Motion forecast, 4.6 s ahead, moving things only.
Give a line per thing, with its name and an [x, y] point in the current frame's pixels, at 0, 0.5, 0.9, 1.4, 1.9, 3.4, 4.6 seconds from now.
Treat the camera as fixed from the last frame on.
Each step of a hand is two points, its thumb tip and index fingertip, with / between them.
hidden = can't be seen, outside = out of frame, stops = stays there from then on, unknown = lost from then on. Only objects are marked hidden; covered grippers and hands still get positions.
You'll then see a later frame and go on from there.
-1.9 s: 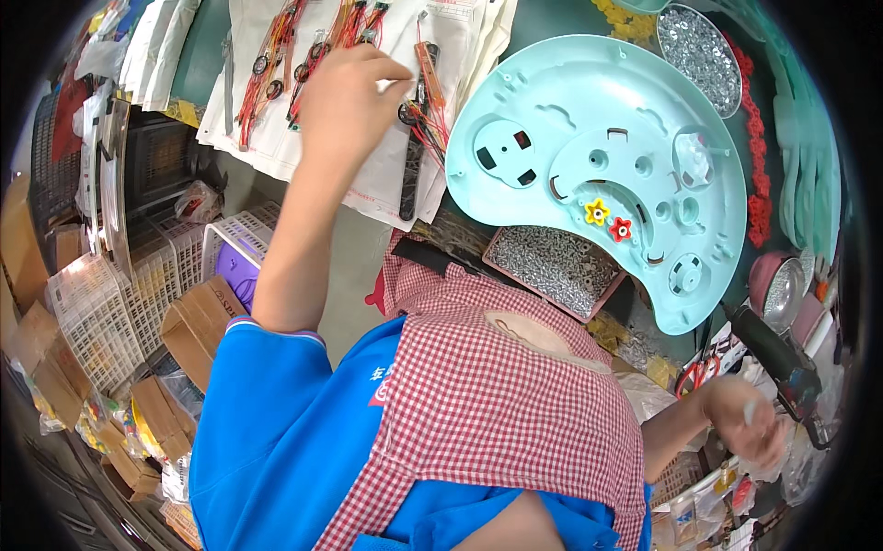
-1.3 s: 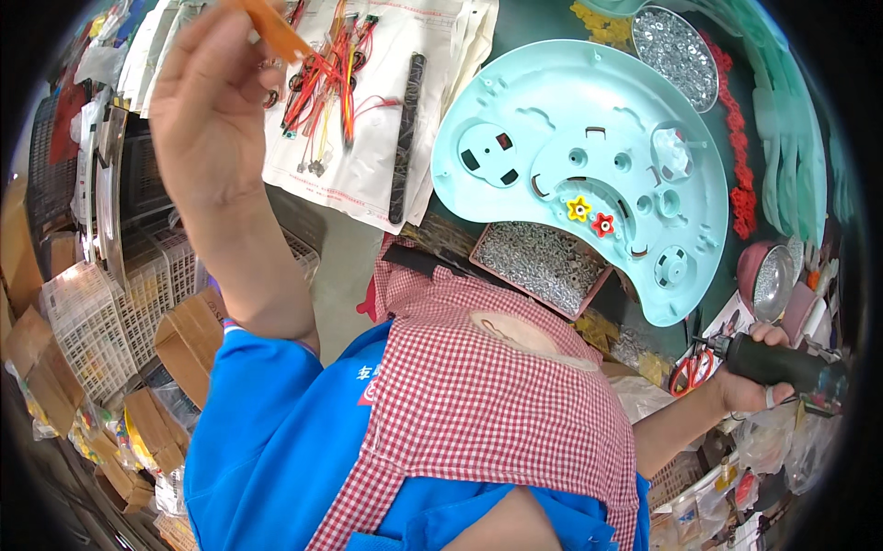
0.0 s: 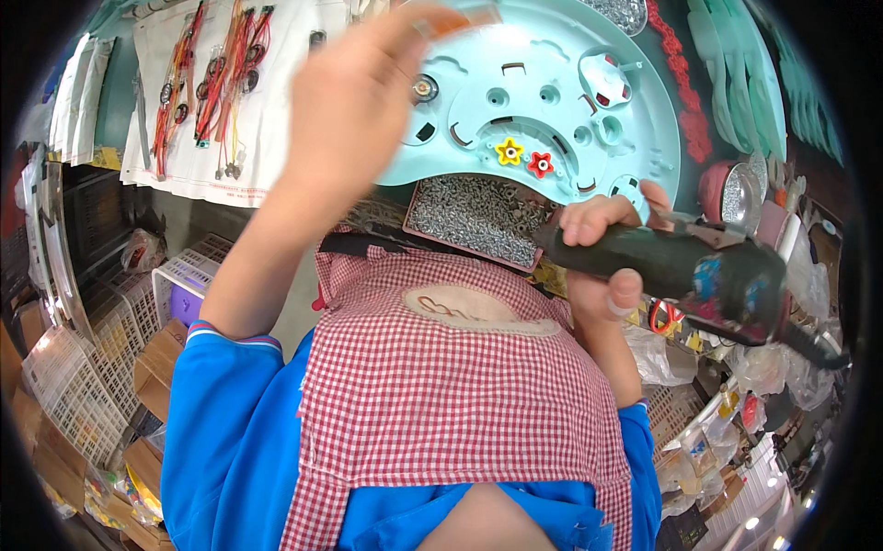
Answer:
black electric screwdriver: [669, 269] [690, 287] [697, 290] [701, 298] [703, 308] [720, 240] [725, 224]
orange circuit board with wires and speaker: [453, 23] [518, 203] [526, 209] [525, 215] [528, 213] [538, 161] [551, 170]
left hand: [422, 50]/[436, 33] [493, 225]/[510, 214] [496, 226]/[508, 216] [496, 232]/[509, 223] [502, 229]/[510, 220] [498, 153]/[497, 146] [523, 176]/[523, 164]
right hand: [628, 290]/[649, 166] [689, 376]/[718, 192] [709, 394]/[746, 208] [712, 402]/[755, 218] [713, 402]/[764, 222] [661, 254]/[662, 147] [746, 326]/[748, 116]

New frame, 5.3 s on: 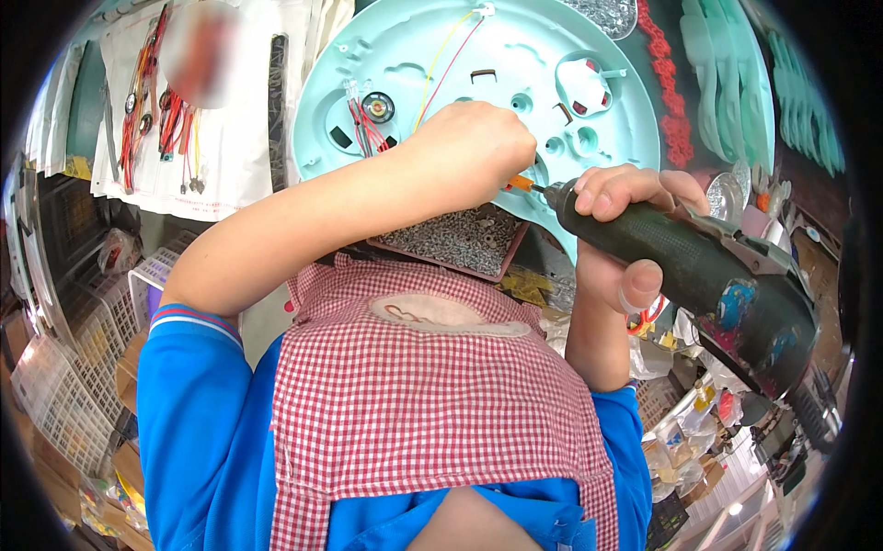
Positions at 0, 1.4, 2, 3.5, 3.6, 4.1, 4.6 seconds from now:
black electric screwdriver: [687, 269] [675, 316] [687, 242] [778, 179] [775, 172] [758, 78] [759, 236]
orange circuit board with wires and speaker: [519, 182] [493, 181] [473, 171] [483, 174] [488, 171] [511, 162] [514, 175]
left hand: [496, 169]/[500, 166] [463, 224]/[470, 211] [471, 196]/[471, 164] [339, 101]/[360, 82] [380, 104]/[409, 79] [422, 118]/[444, 64] [560, 149]/[574, 138]
right hand: [645, 301]/[674, 142] [690, 442]/[755, 228] [717, 378]/[728, 115] [792, 177]/[786, 122] [789, 165]/[782, 114] [753, 41]/[745, 18] [767, 306]/[797, 184]

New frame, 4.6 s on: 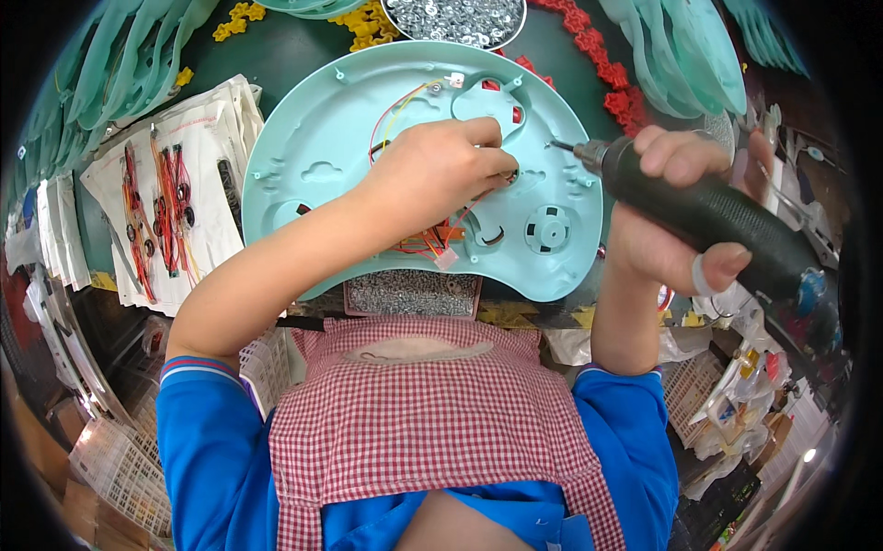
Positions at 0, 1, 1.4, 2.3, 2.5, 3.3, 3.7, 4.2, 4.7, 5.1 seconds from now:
black electric screwdriver: [717, 223] [705, 290] [700, 309] [679, 264] [683, 234] [693, 232] [685, 253] [677, 281] [627, 323] [611, 288]
left hand: [492, 184]/[502, 168] [508, 206]/[513, 186] [498, 197]/[506, 180] [500, 179]/[504, 165] [498, 178]/[501, 166] [504, 99]/[512, 77] [468, 9]/[463, 5] [491, 38]/[484, 28] [475, 195]/[490, 181] [435, 173]/[444, 161]
right hand: [741, 309]/[759, 132] [716, 384]/[756, 169] [703, 395]/[750, 178] [663, 297]/[666, 112] [696, 297]/[683, 86] [715, 322]/[718, 97] [717, 325]/[727, 112] [707, 354]/[726, 121] [703, 389]/[740, 147] [660, 339]/[673, 83]

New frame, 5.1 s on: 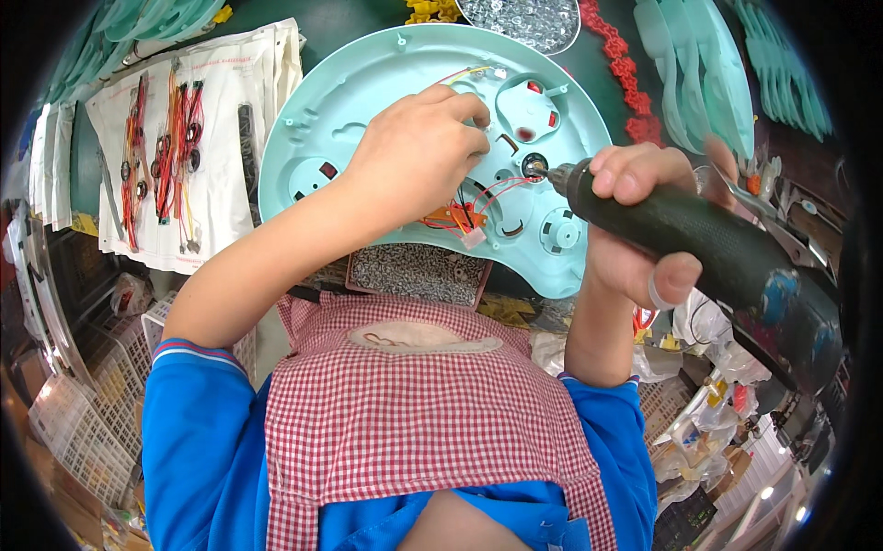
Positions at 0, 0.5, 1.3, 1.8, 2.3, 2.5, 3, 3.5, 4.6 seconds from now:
black electric screwdriver: [706, 245] [706, 245] [719, 260] stops
orange circuit board with wires and speaker: [453, 218] [453, 218] [455, 222] [439, 226] [433, 220] [439, 222] [435, 216] [445, 214] [448, 163]
left hand: [466, 157]/[476, 147] [443, 145]/[456, 142] [424, 211]/[431, 204] [465, 190]/[475, 151] [468, 160]/[475, 170] [438, 172]/[436, 144] outside outside [497, 221]/[496, 212]
right hand: [692, 321]/[712, 119] [750, 335]/[758, 161] [612, 234]/[615, 215] [449, 150]/[447, 125] [489, 162]/[436, 130] [485, 144]/[458, 125] [438, 157]/[433, 152] [491, 146]/[470, 120] [524, 202]/[503, 182]

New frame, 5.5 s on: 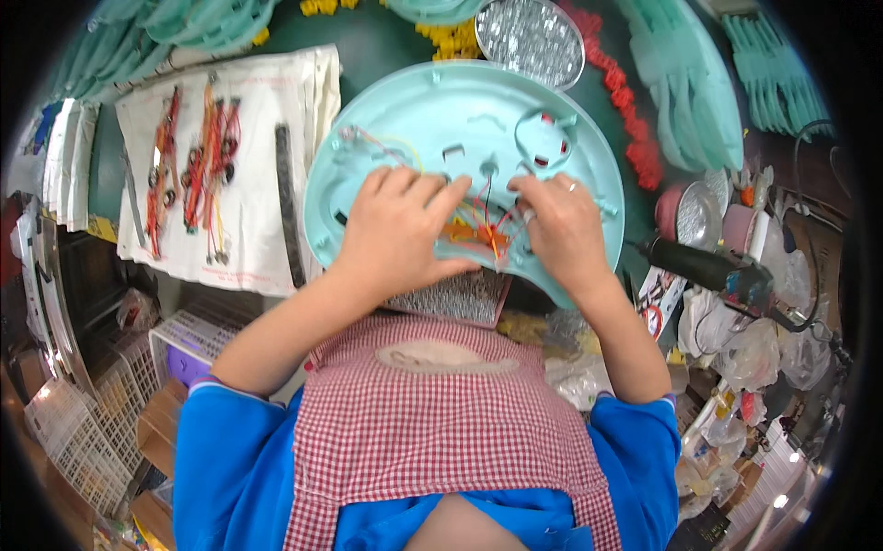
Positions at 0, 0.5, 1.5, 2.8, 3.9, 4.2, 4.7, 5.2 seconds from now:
teal plastic toy panel: [469, 163] outside hidden hidden hidden hidden hidden hidden
orange circuit board with wires and speaker: [475, 234] [515, 33] hidden hidden hidden hidden hidden hidden
red star button: hidden hidden hidden [521, 208] [488, 233] stops
left hand: [461, 262]/[467, 181] [357, 110]/[367, 89] [399, 55]/[406, 41] [444, 253]/[454, 233] [453, 288]/[454, 284] [469, 290]/[469, 285] [467, 234]/[465, 221] [451, 211]/[454, 207]
right hand: [531, 210]/[519, 188] [704, 159]/[728, 152] [572, 307]/[566, 282] [549, 211]/[534, 195] [494, 312]/[496, 303] [514, 236]/[509, 226] [504, 225]/[504, 219] [572, 228]/[587, 211]

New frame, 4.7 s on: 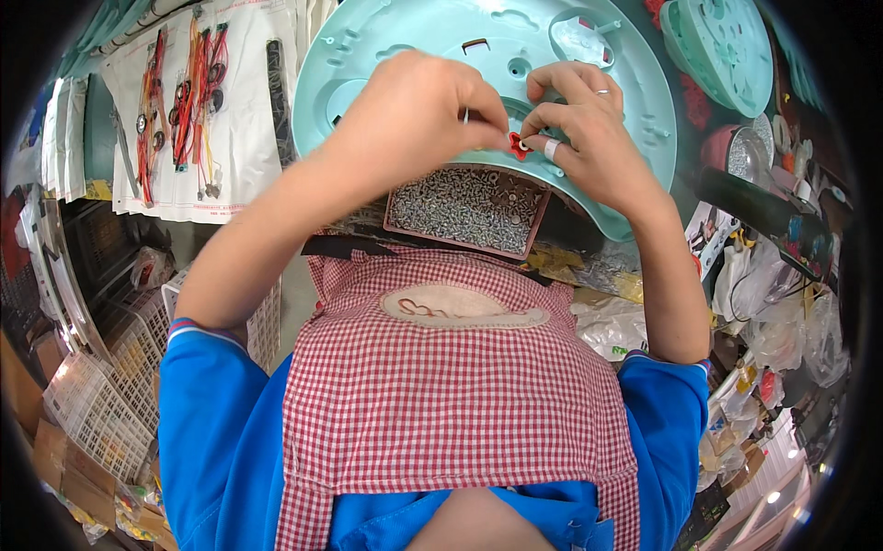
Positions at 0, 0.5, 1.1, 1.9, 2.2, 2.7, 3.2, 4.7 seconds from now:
black electric screwdriver: [767, 209] [767, 209] [767, 262] [699, 301] [705, 304] [693, 305] [710, 287] [737, 251]
orange circuit board with wires and speaker: hidden hidden hidden [196, 119] [196, 119] [196, 119] [196, 119] [531, 149]
left hand: [494, 143]/[491, 129] [474, 121]/[477, 117] [493, 123]/[497, 109] [508, 235]/[505, 215] [493, 231]/[488, 214] [463, 211]/[463, 177] [237, 144]/[232, 141] [514, 144]/[515, 135]
right hand: [538, 140]/[538, 133] [620, 145]/[639, 126] [785, 305]/[786, 230] [711, 422]/[748, 192] [710, 434]/[758, 194] [680, 428]/[727, 191] [707, 396]/[730, 182] [731, 374]/[744, 124]

